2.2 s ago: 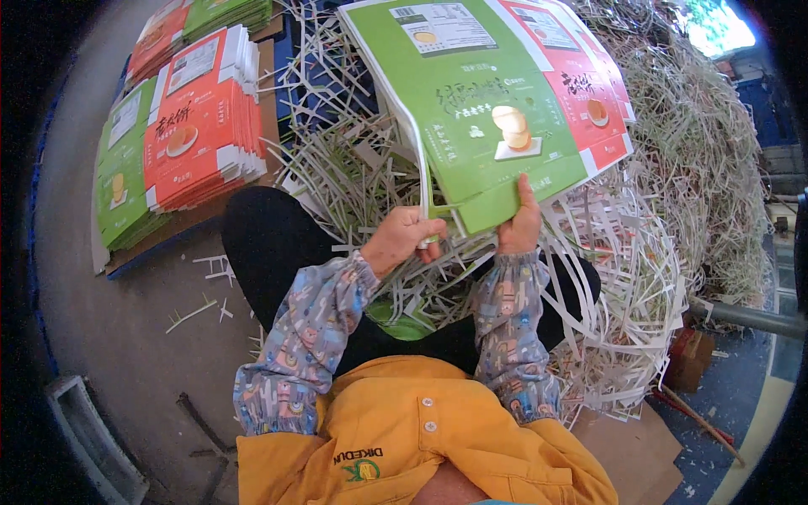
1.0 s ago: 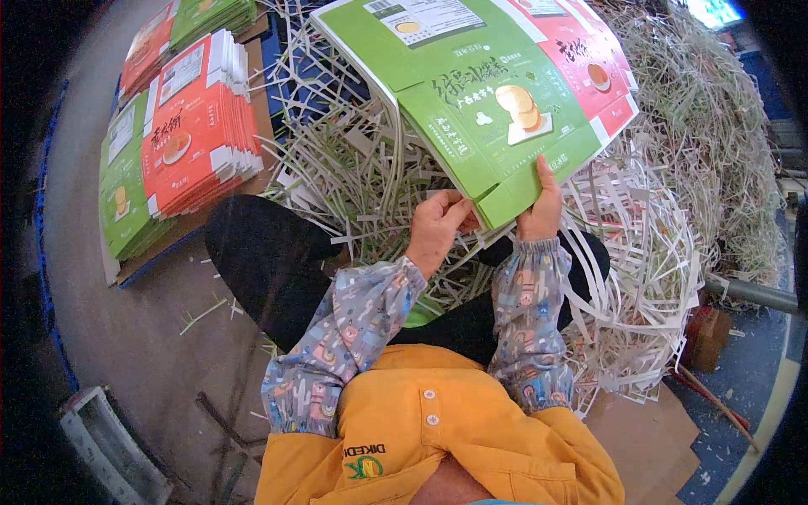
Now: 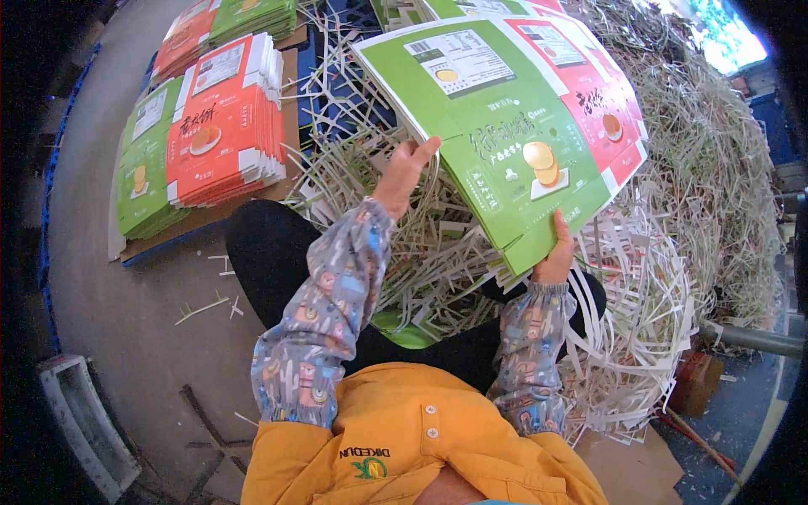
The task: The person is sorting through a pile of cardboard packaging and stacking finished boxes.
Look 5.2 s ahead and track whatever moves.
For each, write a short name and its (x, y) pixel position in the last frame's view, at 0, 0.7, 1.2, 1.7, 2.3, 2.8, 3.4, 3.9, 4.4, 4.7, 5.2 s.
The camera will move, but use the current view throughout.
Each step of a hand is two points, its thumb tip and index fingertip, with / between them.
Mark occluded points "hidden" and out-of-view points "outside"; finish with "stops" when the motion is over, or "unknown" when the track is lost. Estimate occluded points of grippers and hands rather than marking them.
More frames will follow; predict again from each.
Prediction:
green flat box blanks: (492, 126) (493, 138) (495, 135) (500, 144) (495, 135) (495, 155) (446, 118) (433, 116) (431, 101) (423, 97) (417, 88)
red flat box blanks: (588, 98) (587, 95) (585, 92) (581, 84) (573, 79) (574, 86) (572, 100) (569, 106) (583, 102) (574, 101) (578, 92)
white cardboard edge strips: (401, 111) (385, 111) hidden hidden hidden hidden hidden hidden hidden hidden hidden
left hand: (439, 145)/(435, 144) (387, 164)/(393, 151) (372, 106)/(358, 105) (347, 110)/(335, 114) (373, 49)/(360, 51) (337, 38)/(315, 27) (414, 185)/(419, 175) (383, 171)/(391, 164) (396, 184)/(392, 168) (355, 148)/(360, 134) (351, 148)/(351, 134)
right hand: (561, 212)/(551, 203) (564, 220)/(554, 209) (574, 219)/(560, 208) (575, 222)/(560, 211) (572, 228)/(561, 216) (572, 241)/(561, 229) (474, 228)/(462, 221) (586, 194)/(573, 183) (556, 183)/(561, 181) (570, 179)/(567, 174) (551, 177)/(558, 170)

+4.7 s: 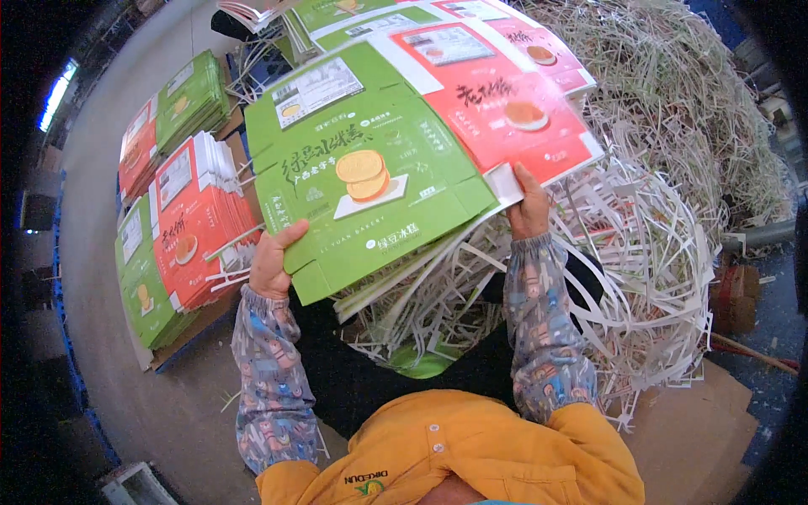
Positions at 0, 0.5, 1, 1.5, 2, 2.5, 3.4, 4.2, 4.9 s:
green flat box blanks: (343, 151) (334, 146) (310, 161) (327, 164) (325, 168) (236, 234) (274, 221) (224, 318) (283, 114)
red flat box blanks: (489, 88) (490, 78) (486, 88) (469, 101) (493, 96) (495, 97) (472, 107) (472, 117) (508, 103)
left hand: (301, 224)/(304, 206) (300, 223)/(298, 208) (255, 235)/(256, 215) (279, 244)/(280, 226) (286, 253)/(286, 232) (177, 352)/(173, 304) (215, 330)/(212, 295) (189, 412)/(174, 366) (188, 265)/(184, 222)
right hand: (520, 165)/(516, 161) (496, 174)/(502, 163) (527, 172)/(523, 167) (537, 188)/(563, 180) (386, 66)/(383, 48) (376, 75)/(376, 61) (331, 85)/(341, 62) (341, 89)/(346, 65) (538, 93)/(513, 91)

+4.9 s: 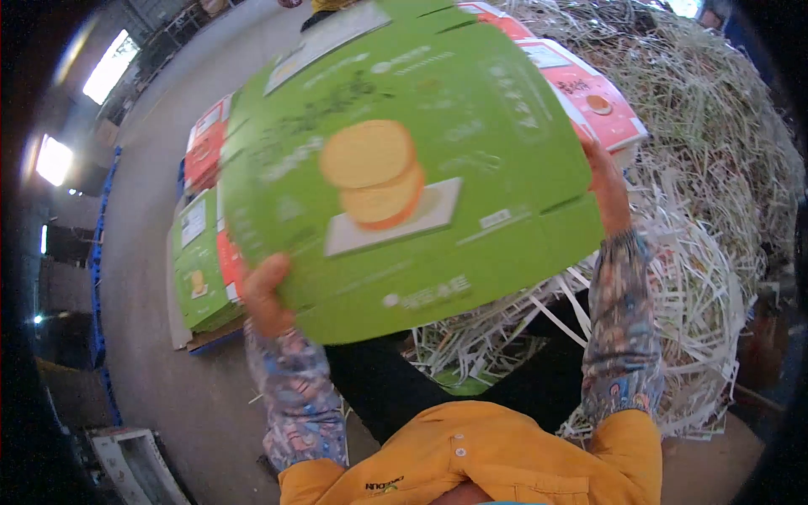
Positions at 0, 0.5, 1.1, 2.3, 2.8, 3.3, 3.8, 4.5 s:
green flat box blanks: (385, 145) (492, 203) (482, 198) (563, 174) (500, 201) (467, 219) (451, 250) (222, 299)
left hand: (279, 260)/(276, 222) (445, 252)/(449, 243) (456, 256)/(459, 245) (524, 235)/(539, 221) (399, 272)/(375, 261) (443, 288)/(438, 273) (406, 315)/(410, 301) (285, 370)/(271, 346)
right hand: (597, 148)/(577, 144) (571, 248)/(560, 245) (582, 257)/(580, 243) (660, 275)/(678, 218) (554, 285)/(557, 270) (539, 280)/(523, 274) (562, 216)/(551, 211) (355, 151)/(381, 104)

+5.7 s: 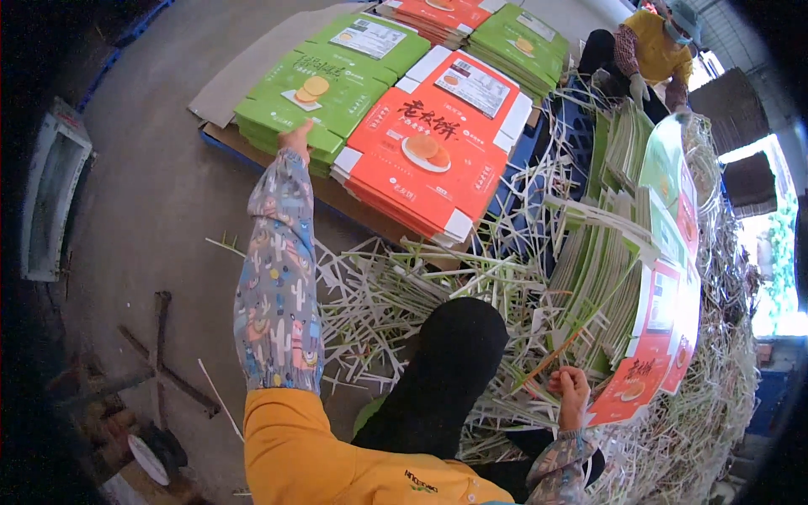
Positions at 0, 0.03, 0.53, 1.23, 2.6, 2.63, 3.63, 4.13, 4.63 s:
green flat box blanks: (335, 71) (335, 70) (337, 75) (370, 91) stops
red flat box blanks: (650, 347) (650, 347) (650, 347) (650, 347) (668, 373) (668, 371) (668, 401) (648, 411) (651, 412)
left hand: (313, 121)/(301, 124) (313, 120)/(300, 124) (308, 127)/(294, 124) (462, 159)/(461, 142) (638, 312)/(655, 278) (640, 314)/(658, 281) (604, 383)/(600, 368) (576, 391)/(577, 384) (586, 387)/(583, 382)
right hand: (569, 374)/(564, 371) (568, 374)/(564, 371) (570, 401)/(566, 398) (618, 418)/(615, 424) (593, 406)/(594, 400) (591, 405)/(592, 398) (606, 427)/(609, 419) (586, 437)/(587, 428) (608, 451)/(606, 450)

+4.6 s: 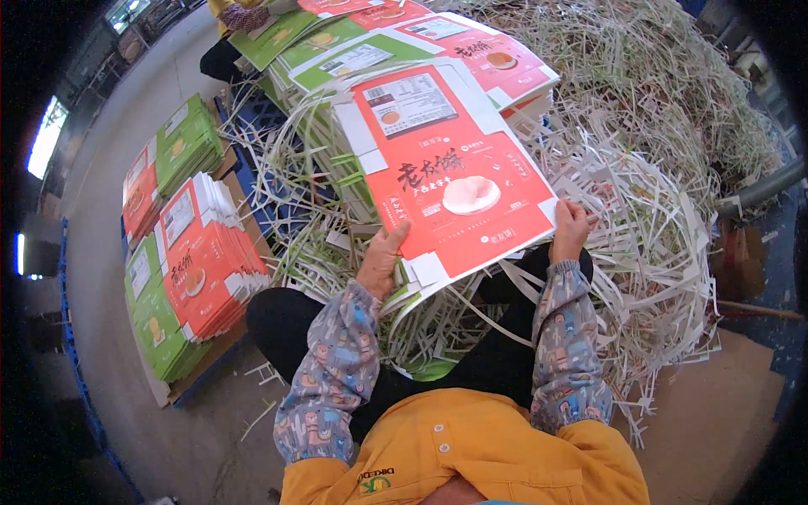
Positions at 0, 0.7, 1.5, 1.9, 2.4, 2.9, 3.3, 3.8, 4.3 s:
red flat box blanks: (439, 164) (439, 163) (429, 152) (425, 146) (419, 149) (427, 161) (461, 161) (486, 166) (493, 167)
green and orange trim strips: hidden hidden hidden hidden (388, 228) (397, 242) (380, 248) (388, 212) (376, 217)
left hand: (407, 224)/(412, 220) (427, 231)/(432, 224) (440, 228)/(439, 213) (428, 218)/(420, 196) (419, 220)/(417, 203) (428, 254)/(434, 253) (362, 278)/(354, 276) (374, 227)/(367, 223) (379, 229)/(371, 237)
right hand: (559, 201)/(560, 201) (581, 180)/(574, 179) (521, 216)/(507, 214) (532, 220)/(518, 228) (537, 233)/(543, 229) (499, 209)/(481, 208) (556, 200)/(540, 192) (570, 220)/(561, 210) (579, 223)/(568, 213)

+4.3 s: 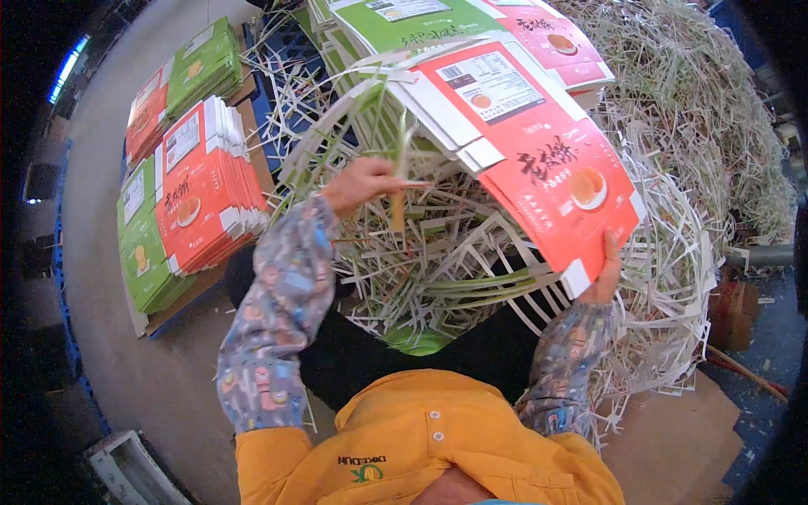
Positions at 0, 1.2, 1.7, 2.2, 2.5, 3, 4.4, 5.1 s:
red flat box blanks: (537, 148) (530, 156) (542, 139) (501, 153) (496, 154) (485, 156) (452, 144) (441, 136)
green and orange trim strips: (400, 170) (358, 98) (250, 45) hidden hidden hidden hidden hidden
left hand: (401, 185)/(390, 191) (345, 119)/(351, 111) (292, 38)/(294, 11) (407, 161)/(399, 153) (431, 151)/(410, 144) (420, 161)/(400, 150) (416, 216)/(412, 199) (394, 209)/(394, 193)
right hand: (611, 231)/(600, 217) (615, 241)/(609, 227) (606, 246)/(599, 224) (542, 248)/(540, 235) (537, 249)/(526, 239) (538, 247)/(527, 237) (544, 251)/(534, 255) (577, 216)/(555, 219)

